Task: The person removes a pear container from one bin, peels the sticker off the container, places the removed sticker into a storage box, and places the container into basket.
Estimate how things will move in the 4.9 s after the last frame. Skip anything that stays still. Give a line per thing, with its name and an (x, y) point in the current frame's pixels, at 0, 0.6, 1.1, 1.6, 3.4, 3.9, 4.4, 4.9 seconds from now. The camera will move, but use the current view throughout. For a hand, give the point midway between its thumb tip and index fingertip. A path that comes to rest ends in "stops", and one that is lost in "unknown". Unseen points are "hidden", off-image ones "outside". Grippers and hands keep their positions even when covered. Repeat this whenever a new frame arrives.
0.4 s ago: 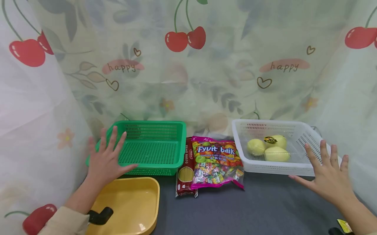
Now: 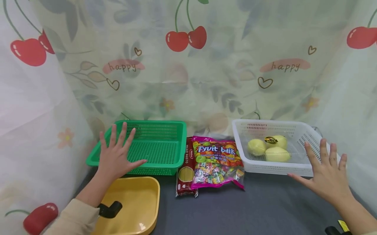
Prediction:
left hand: (142, 144) (175, 143) (205, 139) (224, 137) (245, 148) stops
right hand: (294, 159) (293, 147) (299, 138) (302, 131) (293, 141) (290, 144) unknown

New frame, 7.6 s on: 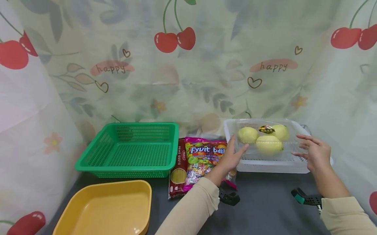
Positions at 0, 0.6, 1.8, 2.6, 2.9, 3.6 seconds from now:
clear plastic pear container: (265, 139) (265, 140) (242, 146) (222, 164) (218, 170) (211, 195)
black and yellow fruit sticker: (267, 129) (266, 128) (243, 135) (224, 152) (218, 158) (212, 184)
left hand: (239, 137) (243, 136) (216, 145) (195, 166) (189, 172) (184, 204)
right hand: (295, 137) (296, 139) (273, 149) (253, 171) (248, 181) (245, 203)

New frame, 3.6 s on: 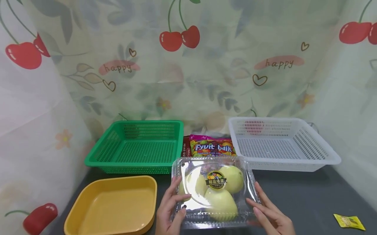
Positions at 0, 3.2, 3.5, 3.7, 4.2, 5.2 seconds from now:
clear plastic pear container: (214, 191) (210, 209) stops
black and yellow fruit sticker: (216, 180) (210, 202) stops
left hand: (188, 199) (186, 220) stops

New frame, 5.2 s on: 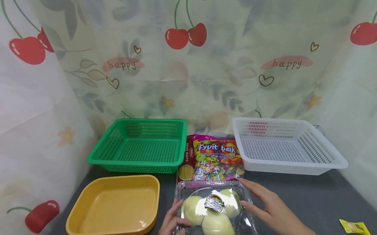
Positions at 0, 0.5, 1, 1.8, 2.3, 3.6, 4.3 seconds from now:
right hand: (237, 188) (227, 187) (220, 187) (212, 189) (209, 192) (211, 195) (212, 194)

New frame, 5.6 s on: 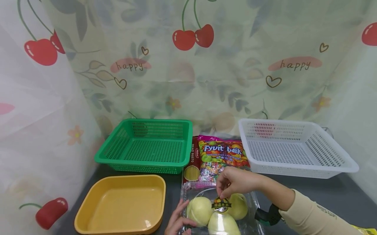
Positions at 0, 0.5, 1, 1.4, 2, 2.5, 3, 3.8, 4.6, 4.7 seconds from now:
black and yellow fruit sticker: (221, 205) (222, 199) (222, 202) (222, 203) (216, 199) (203, 192) (190, 191) (166, 180) (153, 177) (152, 177)
left hand: (195, 219) (194, 222) (194, 221) (195, 220) (186, 212) (171, 201) (143, 187) (110, 185) (92, 188) (92, 188)
right hand: (219, 194) (219, 189) (219, 190) (219, 191) (214, 188) (203, 181) (191, 180) (168, 169) (156, 168) (156, 168)

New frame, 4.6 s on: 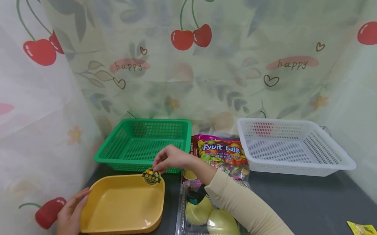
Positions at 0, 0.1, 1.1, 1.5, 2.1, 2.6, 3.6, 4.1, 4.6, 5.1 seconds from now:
black and yellow fruit sticker: (152, 176) (151, 176) (140, 183) (134, 186) (130, 190) (127, 195) (129, 203) stops
right hand: (155, 167) (155, 168) (145, 172) (139, 176) (135, 181) (132, 185) (128, 182) (126, 184) (128, 185) (141, 179)

